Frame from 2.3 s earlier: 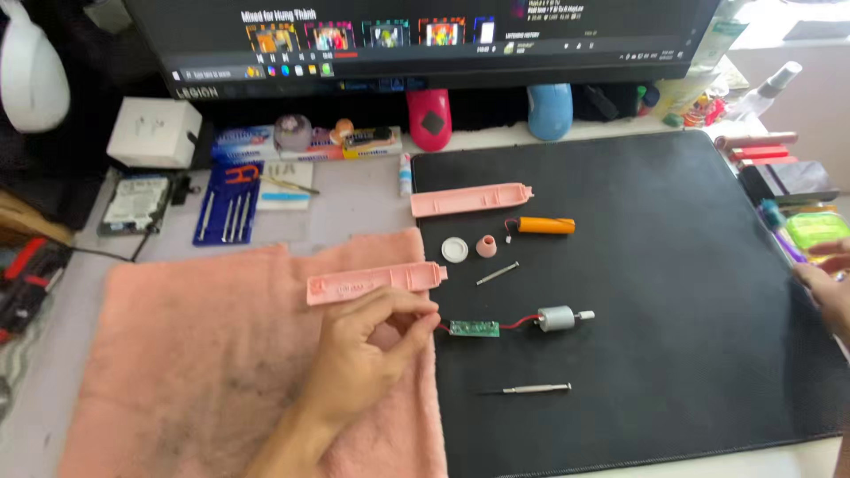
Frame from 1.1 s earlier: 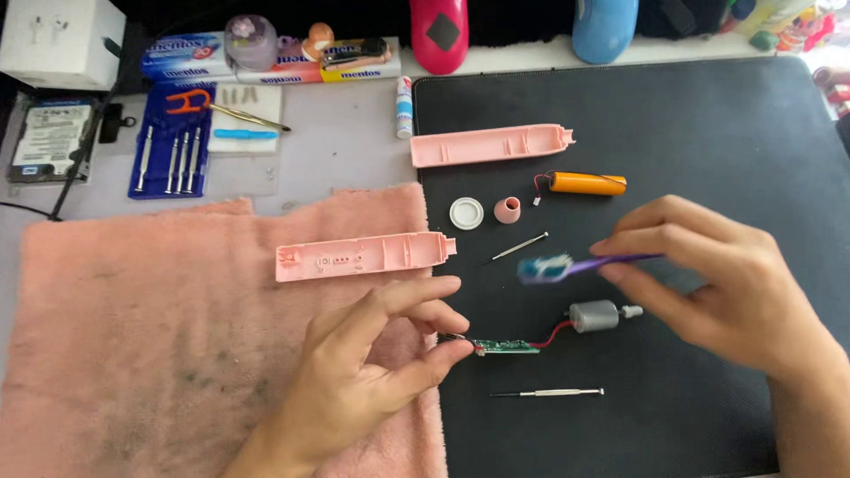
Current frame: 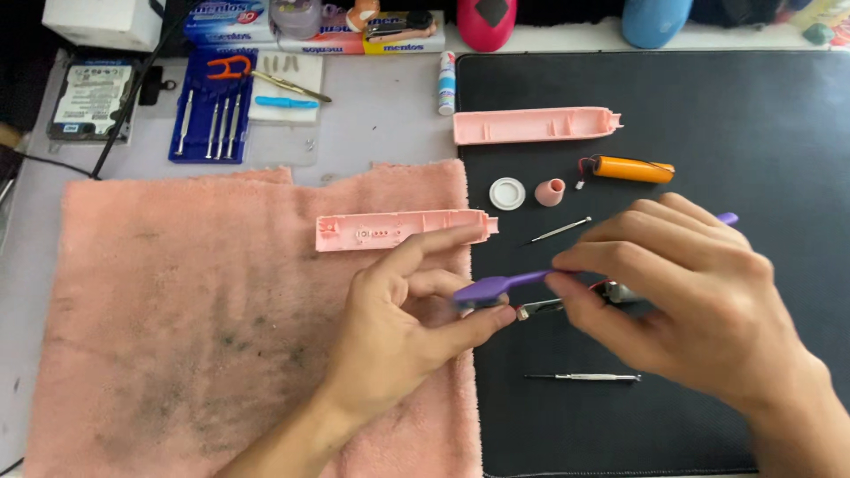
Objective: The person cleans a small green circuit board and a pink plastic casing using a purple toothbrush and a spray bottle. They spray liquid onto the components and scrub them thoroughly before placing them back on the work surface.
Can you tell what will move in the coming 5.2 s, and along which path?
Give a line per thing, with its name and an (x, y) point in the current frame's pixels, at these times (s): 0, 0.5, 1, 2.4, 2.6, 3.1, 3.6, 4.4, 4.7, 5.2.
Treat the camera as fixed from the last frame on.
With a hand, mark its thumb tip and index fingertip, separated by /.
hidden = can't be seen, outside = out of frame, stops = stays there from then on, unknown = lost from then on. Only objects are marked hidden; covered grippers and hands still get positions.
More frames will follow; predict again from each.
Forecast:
purple toothbrush: (584, 262) (594, 261) (580, 270) (688, 237) (695, 235) (687, 237) stops
green circuit board with wired motor: (542, 307) (545, 307) (537, 307) (537, 296) (534, 289) (533, 284) (544, 290) (553, 313) (549, 310) (551, 303)
clear spray bottle: outside outside outside outside outside outside outside hidden hidden (622, 236)
small clear plastic cap: outside outside outside outside outside outside outside (614, 95) (547, 79) (566, 78)
left hand: (514, 314)/(488, 228) (512, 311)/(476, 207) (513, 312)/(474, 204) (496, 303)/(488, 269) (486, 286)/(482, 269) (486, 284)/(484, 267) (500, 294)/(498, 279) (524, 326)/(524, 313) (523, 327)/(524, 321) (526, 326)/(537, 308)
right hand: (554, 270)/(567, 273) (564, 270)/(573, 272) (542, 285)/(549, 280) (691, 242)/(686, 228) (705, 221)/(700, 221) outside outside (611, 94)/(627, 98) (539, 79)/(580, 76) (612, 266)/(553, 165)

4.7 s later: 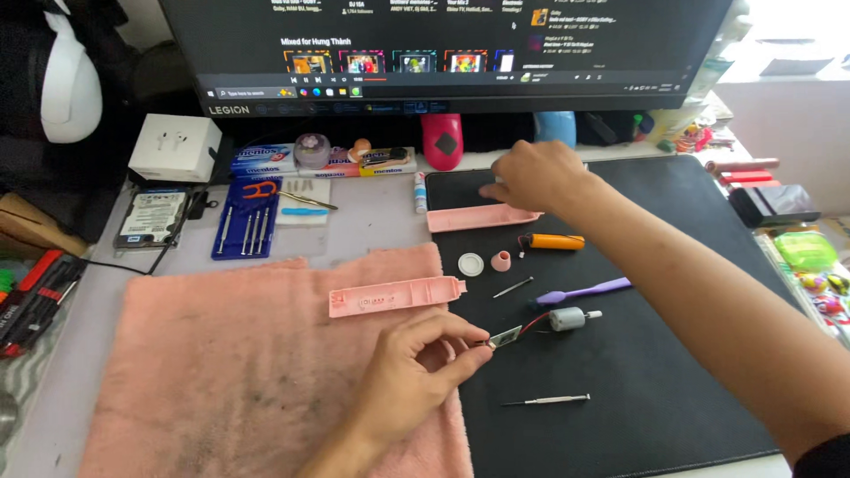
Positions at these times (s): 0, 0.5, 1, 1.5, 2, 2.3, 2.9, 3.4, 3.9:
clear spray bottle: hidden (535, 281) (546, 345) (536, 358) (542, 351) (539, 361) (598, 322) (568, 349) (586, 343)
left hand: (489, 353)/(489, 346) (491, 351)/(496, 335) (494, 349)/(464, 276) (495, 355)/(462, 276) (496, 355)/(465, 275) (497, 355)/(465, 277) (471, 332)/(471, 316) (469, 333)/(474, 326) (472, 339)/(476, 331)
right hand: (483, 189)/(511, 185) (529, 292)/(489, 239) (519, 354)/(495, 320) (515, 367)/(488, 338) (522, 361)/(488, 330) (520, 366)/(491, 340) (573, 327)/(574, 280) (553, 361)/(538, 317) (566, 351)/(558, 303)

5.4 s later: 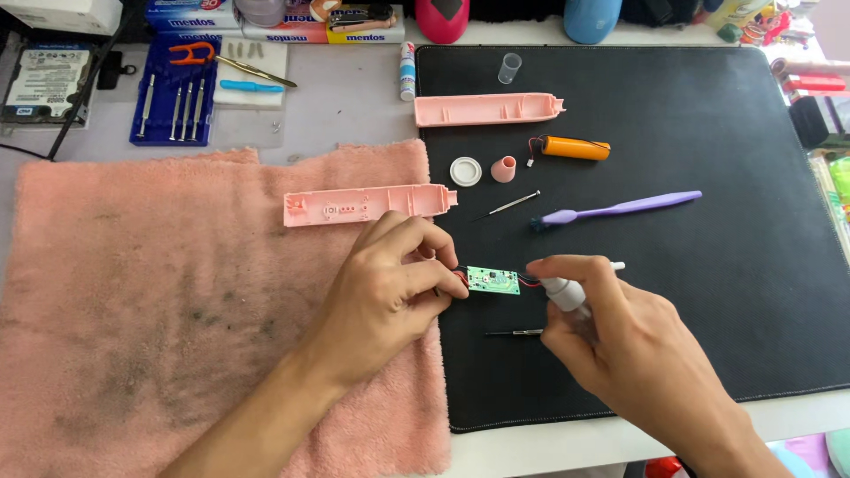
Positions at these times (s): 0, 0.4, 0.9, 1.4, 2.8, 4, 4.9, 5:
purple toothbrush: (619, 208) (619, 208) (619, 208) (611, 214) (560, 233) (555, 264) (554, 263) (562, 246)
clear spray bottle: (576, 308) (718, 161) (690, 86) (674, 102) stops
left hand: (458, 288)/(466, 294) (447, 293)/(460, 302) (478, 303)/(483, 269) (484, 298)/(481, 274) (466, 299)/(485, 209) (464, 305)/(485, 212) (464, 305)/(488, 220) (466, 305)/(487, 219)
right hand: (553, 321)/(543, 272) (720, 151)/(778, 56) (669, 92)/(726, 31) (614, 244)/(606, 229) (537, 238)/(539, 239) (537, 268)/(531, 264) (533, 265)/(531, 270) (535, 248)/(534, 246)

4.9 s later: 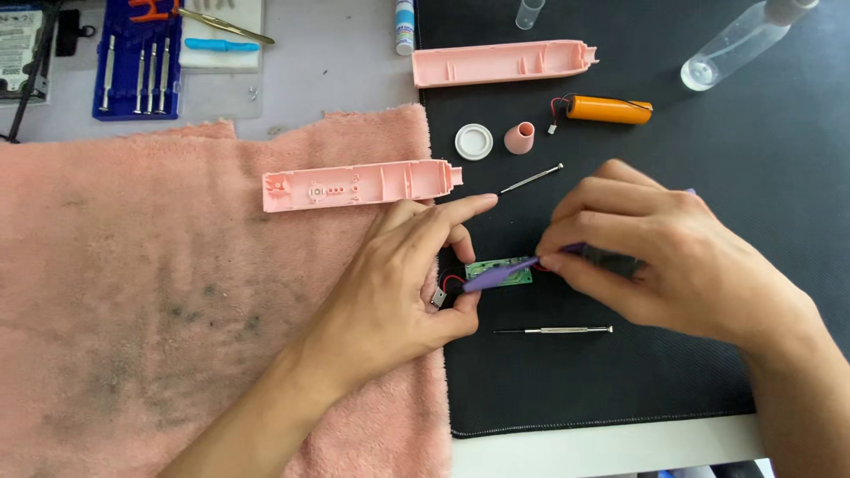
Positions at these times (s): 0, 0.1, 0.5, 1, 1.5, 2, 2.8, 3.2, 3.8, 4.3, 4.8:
purple toothbrush: (574, 247) (584, 226) (585, 237) (585, 244) (594, 237) (616, 215) (626, 221) (613, 221) (590, 189) (570, 200) (591, 176)
left hand: (465, 300)/(494, 203) (468, 301)/(493, 202) (468, 299)/(496, 204) (467, 299)/(498, 204) (467, 298)/(498, 205) (470, 298)/(498, 217) (469, 293)/(499, 228) stops
right hand: (547, 259)/(545, 263) (551, 237)/(550, 234) (552, 246)/(561, 248) (558, 254)/(565, 253) (566, 242)/(576, 247) (583, 220)/(591, 227) (598, 224)/(598, 236) (590, 242)/(572, 238) (584, 206)/(564, 227) (601, 210)/(550, 240) (604, 184)/(561, 211)

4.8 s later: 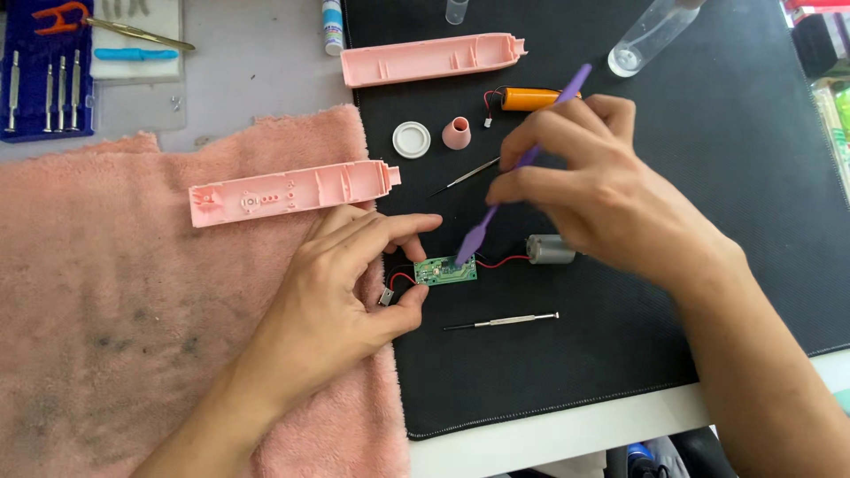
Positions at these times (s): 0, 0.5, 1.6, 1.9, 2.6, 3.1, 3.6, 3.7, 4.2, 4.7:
purple toothbrush: (522, 166) (492, 201) (488, 217) (487, 225) (502, 207) (505, 210) (515, 203) (515, 204) (521, 198) (523, 190)
right hand: (536, 173)/(496, 203) (512, 205)/(467, 230) (521, 221)/(458, 234) (519, 222)/(456, 237) (523, 210)/(474, 223) (521, 214)/(477, 225) (532, 211)/(490, 225) (542, 206)/(489, 225) (542, 199)/(493, 221) (550, 201)/(492, 220)

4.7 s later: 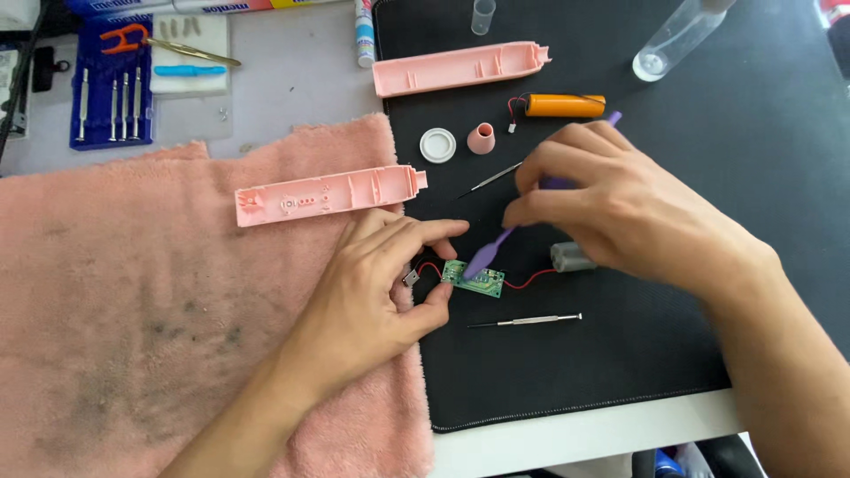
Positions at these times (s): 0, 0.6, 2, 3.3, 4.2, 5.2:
purple toothbrush: (545, 194) (537, 202) (537, 213) (581, 170) (536, 334) (555, 294)
green circuit board with wired motor: (473, 279) (471, 280) (470, 278) (465, 252) (482, 261) (477, 254)
left hand: (443, 288)/(467, 231) (441, 291)/(466, 233) (440, 290)/(465, 223) (461, 290)/(461, 230) (450, 282)/(474, 252) (453, 279)/(467, 250)
right hand: (571, 204)/(513, 222) (578, 201)/(510, 228) (562, 228)/(513, 242) (587, 173)/(571, 158) (526, 335)/(520, 322) (543, 299)/(536, 280)

